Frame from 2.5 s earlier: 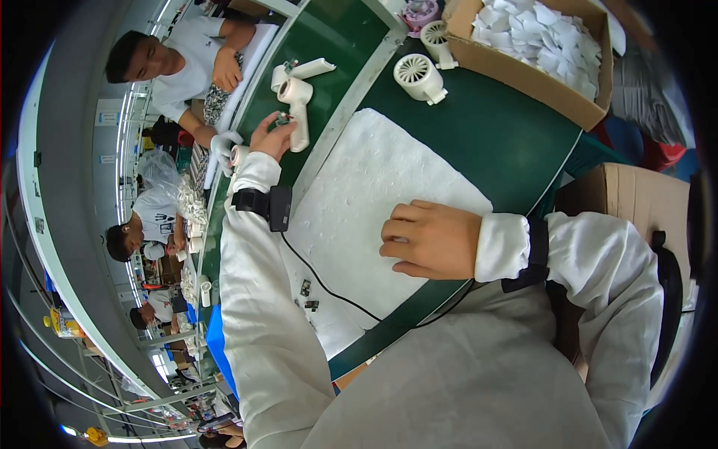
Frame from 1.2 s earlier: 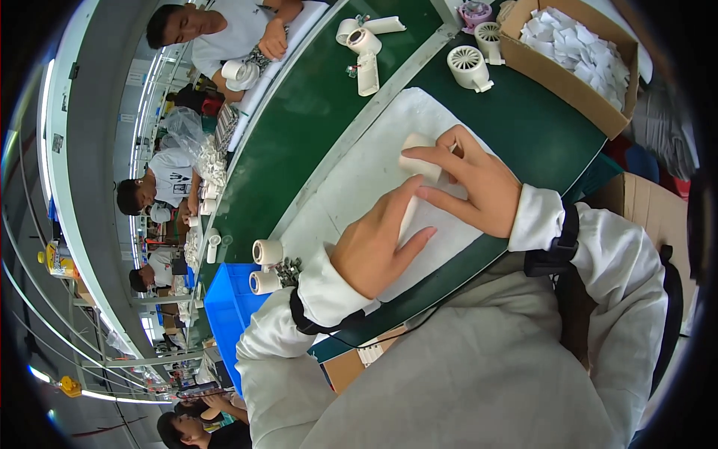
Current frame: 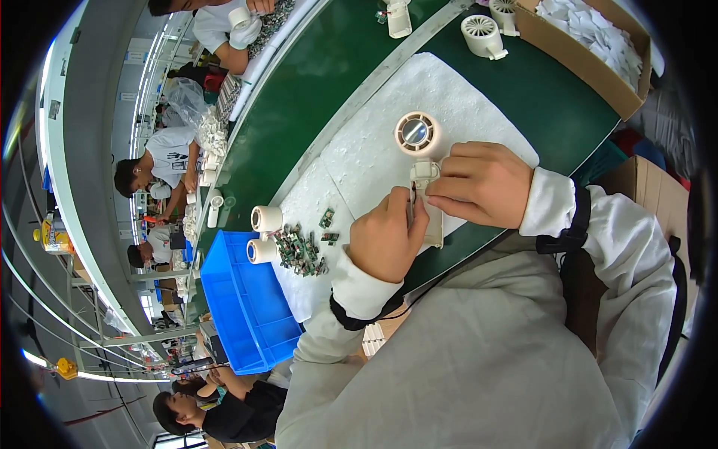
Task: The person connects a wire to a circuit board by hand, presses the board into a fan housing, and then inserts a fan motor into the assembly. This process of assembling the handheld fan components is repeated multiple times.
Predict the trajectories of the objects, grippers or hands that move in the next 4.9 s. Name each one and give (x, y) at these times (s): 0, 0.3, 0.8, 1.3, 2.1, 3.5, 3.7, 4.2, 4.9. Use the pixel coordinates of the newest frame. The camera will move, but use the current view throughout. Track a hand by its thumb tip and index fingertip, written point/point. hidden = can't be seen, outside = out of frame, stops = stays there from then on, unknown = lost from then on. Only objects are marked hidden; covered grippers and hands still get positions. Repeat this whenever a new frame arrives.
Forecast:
cream handheld fan housing: (423, 174) (426, 168) (418, 177) (427, 184) (430, 188) (429, 191) (431, 190) (467, 199) (481, 175)
left hand: (422, 206)/(406, 208) (424, 194)/(407, 198) (401, 191)/(386, 192) (427, 198)/(413, 199) (427, 206)/(420, 208) (427, 210)/(416, 221) (429, 210)/(415, 215) (446, 142)/(435, 130) (468, 143)/(446, 142)
right hand: (442, 203)/(432, 189) (440, 188)/(424, 166) (437, 194)/(419, 166) (439, 200)/(431, 184) (436, 197)/(431, 184) (430, 196)/(431, 189) (434, 194)/(433, 186) (461, 193)/(457, 179) (471, 197)/(488, 197)

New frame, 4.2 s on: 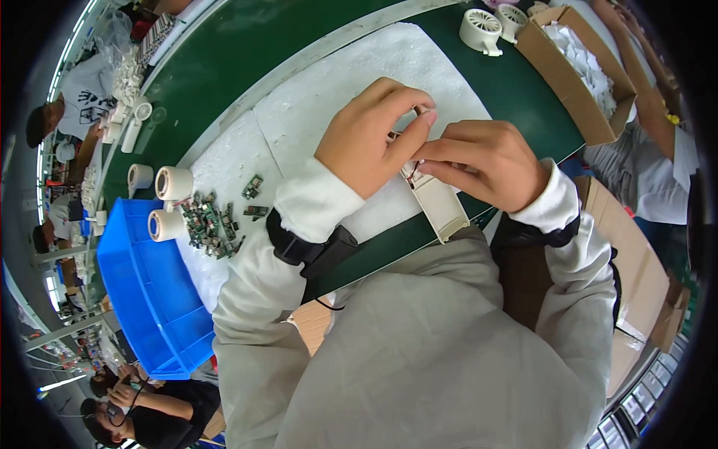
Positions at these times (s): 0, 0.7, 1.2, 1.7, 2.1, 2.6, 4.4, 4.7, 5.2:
cream handheld fan housing: (424, 182) (430, 164) (425, 154) (425, 160) (423, 160) (412, 160) (426, 155) (430, 160) (380, 76)
left hand: (424, 117)/(412, 101) (442, 124)/(418, 117) (453, 135)/(424, 124) (435, 138)/(426, 127) (430, 137)/(427, 124) (426, 123)/(428, 115) (430, 128)/(421, 115) (443, 132)/(432, 120) (338, 178)/(313, 143)
right hand: (428, 175)/(425, 159) (433, 180)/(454, 183) (433, 177)/(450, 178) (432, 185)/(452, 185) (430, 187)/(456, 191) (424, 189)/(447, 191) (430, 186)/(438, 178) (444, 181)/(451, 173) (417, 99)/(421, 86)

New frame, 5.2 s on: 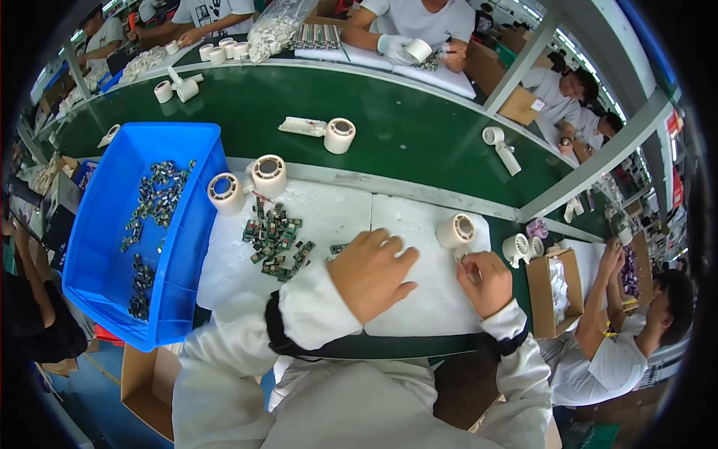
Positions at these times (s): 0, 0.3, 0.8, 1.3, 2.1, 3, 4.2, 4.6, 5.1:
cream handheld fan housing: (460, 247) (464, 232) (449, 141) (409, 81) (407, 80) (407, 80) (407, 80) hidden hidden
cream handheld fan housing: (323, 132) (323, 132) (323, 132) (323, 132) (394, 187) (427, 274) (439, 285) (441, 284) (448, 289)
small green circuit board: hidden hidden hidden hidden (336, 269) (399, 284) (401, 328) stops
left hand: (408, 289)/(412, 259) (349, 301)/(351, 280) (337, 301)/(346, 281) (334, 328)/(344, 297) (325, 294)/(341, 281) (397, 295)/(408, 281) (394, 334)/(407, 326) stops
right hand: (460, 269)/(468, 264) (468, 269)/(484, 237) (465, 150)/(467, 160) (411, 79)/(408, 93) (434, 208)/(428, 184) (424, 292)/(425, 276) (431, 310)/(426, 293) (431, 303)/(430, 288) (439, 295)/(438, 285)

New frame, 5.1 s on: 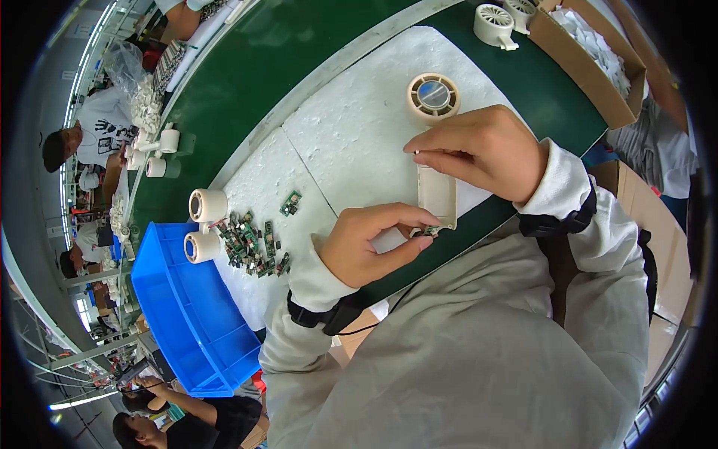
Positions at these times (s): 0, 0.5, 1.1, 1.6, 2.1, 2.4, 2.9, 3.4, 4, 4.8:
cream handheld fan housing: (435, 146) (435, 146) (432, 163) (431, 171) (423, 172) (419, 177) (412, 165) (408, 166) (402, 175) (406, 176)
small green circuit board: (424, 231) (426, 230) (381, 177) (394, 184) (394, 187) (396, 193) (389, 183) (387, 191) (382, 209) (381, 219)
left hand: (417, 242)/(432, 221) (418, 242)/(433, 221) (392, 198)/(392, 174) (391, 198)/(397, 164) (381, 194)/(389, 169) (382, 202)/(391, 178) (384, 194)/(385, 171) (397, 196)/(388, 190) (391, 200)/(378, 207) (389, 206)/(379, 214)
right hand: (429, 163)/(420, 151) (439, 165)/(427, 155) (426, 177)/(420, 165) (423, 184)/(414, 171) (419, 184)/(412, 172) (413, 190)/(409, 177) (410, 183)/(404, 169) (411, 176)/(401, 168) (402, 185)/(394, 172) (398, 190)/(394, 176)

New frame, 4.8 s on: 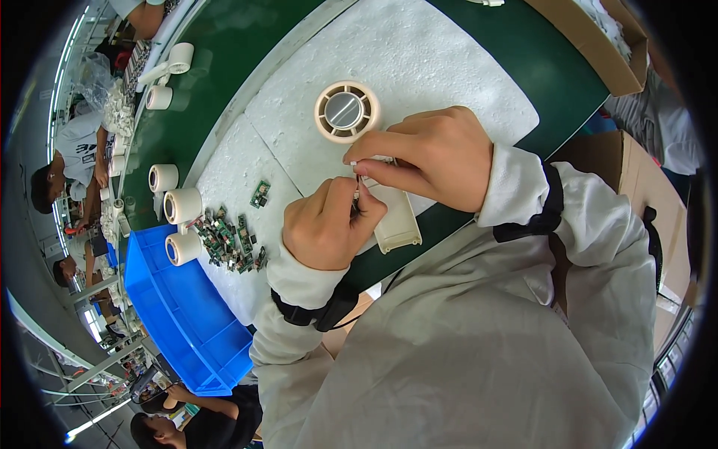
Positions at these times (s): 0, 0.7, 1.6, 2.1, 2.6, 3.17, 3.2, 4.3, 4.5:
cream handheld fan housing: (368, 161) (338, 167) (349, 159) (350, 130) outside stops
cream handheld fan housing: (172, 62) (172, 62) (172, 62) (172, 62) (172, 62) outside outside (402, 167) (408, 169)
small green circuit board: (356, 203) (342, 163) (366, 162) (341, 102) hidden hidden hidden hidden hidden
left hand: (364, 188)/(352, 199) (347, 171)/(347, 154) (362, 184)/(365, 150) (321, 103)/(321, 81) outside (238, 13)/(225, 3) (254, 11)/(239, 0) (385, 178)/(364, 181) (375, 187)/(356, 190)
right hand: (371, 171)/(366, 155) (382, 168)/(365, 156) (389, 172)/(383, 160) (393, 104)/(379, 75) (388, 127)/(383, 112) (388, 116)/(372, 79) (392, 107)/(378, 61) (403, 177)/(390, 160) (407, 183)/(397, 168)

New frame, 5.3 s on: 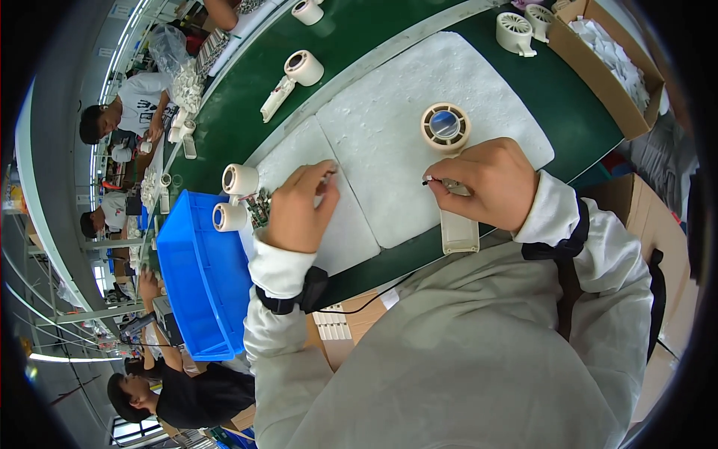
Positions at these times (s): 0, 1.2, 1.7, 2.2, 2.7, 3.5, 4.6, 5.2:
small green circuit board: (329, 177) (424, 185) (422, 189) (428, 208) (420, 185) (424, 180) (425, 180) (431, 189)
left hand: (334, 186)/(332, 165) (416, 199)/(420, 173) (413, 200)/(421, 177) (417, 215)/(431, 194) (412, 201)/(420, 179) (417, 191)/(424, 167) (413, 193)/(423, 167) (412, 203)/(429, 178)
right hand: (443, 188)/(442, 179) (446, 189)/(441, 177) (446, 191)/(440, 182) (446, 203)/(439, 193) (438, 191)/(431, 180) (452, 185)/(445, 170) (451, 184)/(447, 173) (455, 194)/(450, 185)

